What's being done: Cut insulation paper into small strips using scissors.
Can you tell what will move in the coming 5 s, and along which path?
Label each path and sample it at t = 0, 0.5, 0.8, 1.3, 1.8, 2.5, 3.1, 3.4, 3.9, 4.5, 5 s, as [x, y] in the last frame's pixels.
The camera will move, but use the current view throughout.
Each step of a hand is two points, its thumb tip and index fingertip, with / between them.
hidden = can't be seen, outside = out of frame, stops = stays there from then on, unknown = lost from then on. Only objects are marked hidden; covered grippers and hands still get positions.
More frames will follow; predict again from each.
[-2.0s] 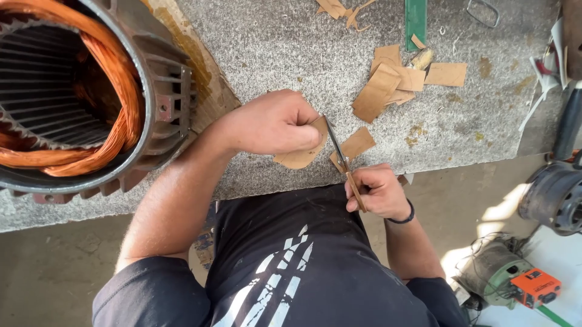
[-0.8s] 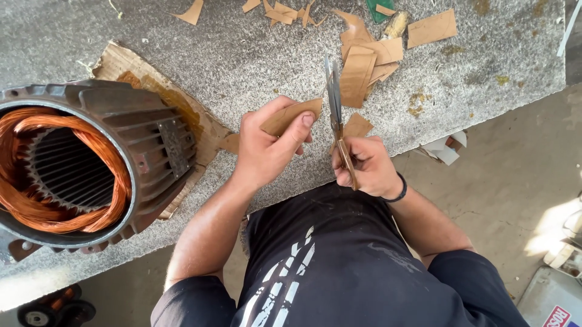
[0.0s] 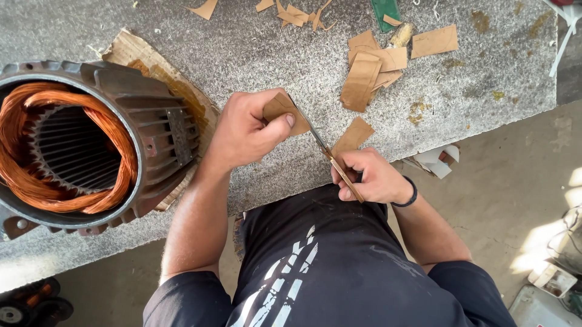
brown insulation paper piece: [285, 112] [263, 102] [249, 98] [225, 107] [240, 104] [246, 115] [226, 123] [217, 128] [220, 129] [229, 126] [242, 127]
left hand: [288, 116]/[290, 126] [297, 117]/[279, 134] [299, 117]/[279, 134] [292, 118]/[275, 135] [293, 110]/[291, 124] [298, 112]/[298, 126] [292, 110]/[293, 116] [284, 115]/[289, 118] [285, 115]/[291, 121] [293, 112]/[296, 117] [301, 115]/[304, 116]

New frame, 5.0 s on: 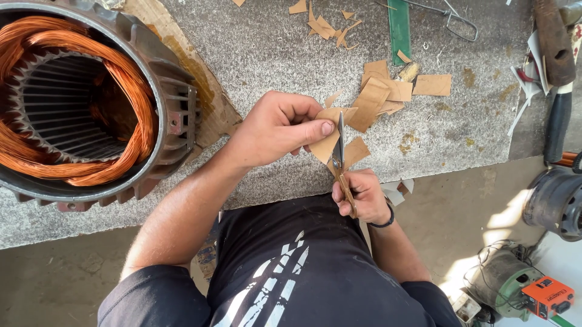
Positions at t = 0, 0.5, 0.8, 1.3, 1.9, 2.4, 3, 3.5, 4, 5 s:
metal scissors with brass handles: [338, 167] [337, 166] [336, 165] [337, 167] [338, 159] [423, 140] [418, 125] [422, 125] [424, 118] [382, 151]
brown insulation paper piece: [326, 133] [336, 131] [336, 130] [330, 131] [332, 132] [309, 150] [406, 139] stops
brown insulation paper piece: [367, 104] [367, 104] [367, 104] [367, 104] [367, 104] [367, 104] [367, 104] [393, 77] [379, 152] [370, 132]
left hand: [329, 128]/[330, 130] [332, 122]/[331, 132] [334, 123]/[334, 136] [330, 123]/[329, 138] [329, 119]/[327, 134] [269, 158]/[270, 119] [316, 20]/outside [377, 100]/[403, 55] [374, 175]/[390, 159] [366, 146]/[356, 151]
right hand: [339, 212]/[339, 199] [336, 210]/[333, 198] [331, 207]/[331, 196] [327, 204]/[330, 194] [325, 189]/[332, 185] [407, 182]/[392, 172] [394, 158]/[389, 156] [394, 155]/[392, 154] [388, 153]/[387, 152] [367, 195]/[360, 182]

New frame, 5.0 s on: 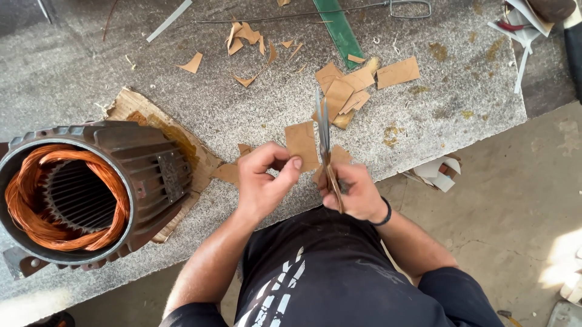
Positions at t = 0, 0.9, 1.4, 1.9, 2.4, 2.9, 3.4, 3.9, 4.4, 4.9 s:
metal scissors with brass handles: [326, 157] [383, 115] [336, 174] [332, 174] [333, 173] [336, 171] [339, 171] [339, 171] [343, 173] [333, 157]
brown insulation paper piece: [302, 145] [329, 169] [328, 147] [324, 144] [322, 146] [324, 148] [318, 147] [308, 148] [298, 150] [288, 143]
left hand: [301, 159]/[294, 165] [316, 176]/[315, 174] [324, 150]/[321, 158] [321, 150]/[314, 158] [319, 151]/[313, 161] [321, 149]/[312, 162] [318, 141]/[307, 154] [306, 142]/[297, 152] [297, 146]/[291, 154] [290, 142]/[291, 144]
right hand: [317, 201]/[317, 189] [348, 160]/[352, 155] [326, 217]/[324, 196] [326, 219]/[325, 200] [325, 217]/[329, 203] [325, 217]/[330, 204] [333, 215]/[338, 203] [334, 215]/[342, 204] [336, 219]/[345, 207] [326, 204]/[336, 195]

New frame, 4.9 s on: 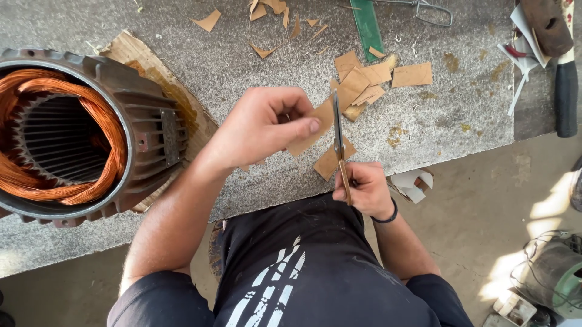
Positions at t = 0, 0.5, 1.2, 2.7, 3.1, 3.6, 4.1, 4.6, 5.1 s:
metal scissors with brass handles: [340, 151] [352, 126] [325, 161] [328, 157] [330, 158] [326, 167] stops
brown insulation paper piece: [314, 125] [314, 155] [309, 113] [311, 114] [313, 115] [311, 135] [308, 137] stops
left hand: [313, 125]/[314, 128] [313, 158]/[330, 137] [311, 125]/[312, 142] [311, 126]/[309, 146] [312, 129]/[310, 149] [304, 146]/[288, 167] [304, 150]/[284, 167] [303, 148]/[288, 168] [307, 149]/[295, 169]
right hand: [328, 197]/[336, 189] [324, 162]/[330, 161] [319, 212]/[315, 187] [320, 203]/[325, 190] [317, 202]/[324, 193] [334, 215]/[327, 197] [330, 220]/[322, 202] stops

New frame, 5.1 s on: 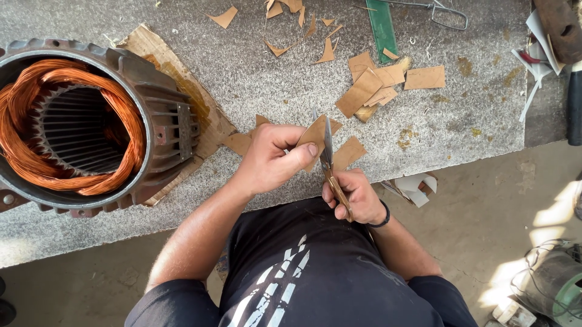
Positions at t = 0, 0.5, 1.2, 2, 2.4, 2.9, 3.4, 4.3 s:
metal scissors with brass handles: [328, 168] [329, 166] [332, 173] [331, 174] [363, 134] [366, 129] [332, 168] [335, 163]
brown insulation paper piece: [315, 138] [315, 139] [323, 140] [322, 142] [330, 166] [327, 160] [313, 134] [320, 134]
left hand: [315, 147]/[303, 167] [318, 145]/[314, 165] [326, 148]/[324, 171] [326, 149]/[320, 176] [321, 181]/[314, 191] [335, 159]/[337, 155] [324, 132]/[325, 132] [320, 134]/[324, 133]
right hand: [334, 217]/[326, 202] [334, 215]/[328, 200] [333, 215]/[327, 200] [325, 207]/[327, 199] [337, 182]/[334, 167] [334, 169]/[337, 167] [321, 214]/[321, 191] [328, 213]/[322, 189]

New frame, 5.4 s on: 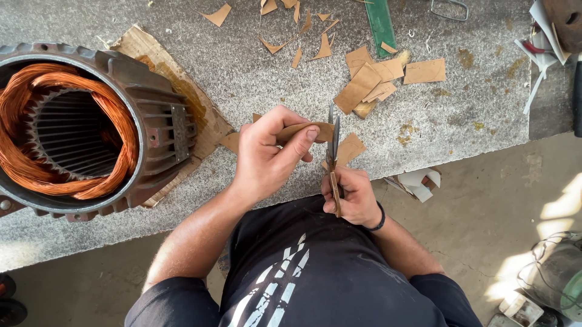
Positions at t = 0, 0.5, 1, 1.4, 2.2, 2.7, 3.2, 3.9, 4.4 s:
metal scissors with brass handles: [331, 163] [330, 166] [329, 170] [328, 174] [438, 98] [410, 103] [402, 103] [400, 140] [408, 139]
brown insulation paper piece: [306, 132] [293, 132] [275, 135] [258, 141] [322, 148] [345, 109] stops
brown insulation paper strip: [357, 88] [357, 88] [357, 88] [357, 88] [357, 88] [364, 77] [308, 25] [358, 173] [351, 161]
left hand: [313, 130]/[314, 131] [303, 131]/[304, 133] [298, 134]/[299, 138] [283, 140]/[286, 144] [282, 148]/[277, 128] [351, 96]/[360, 63] [302, 35]/outside [369, 174]/[373, 177] [352, 157]/[354, 152]
right hand: [323, 209]/[326, 194] [326, 213]/[330, 200] [326, 217]/[331, 203] [328, 219]/[338, 207] [415, 143]/[406, 138] [384, 138]/[383, 140] [378, 136]/[382, 139] [356, 174]/[360, 161] [363, 164]/[373, 153]

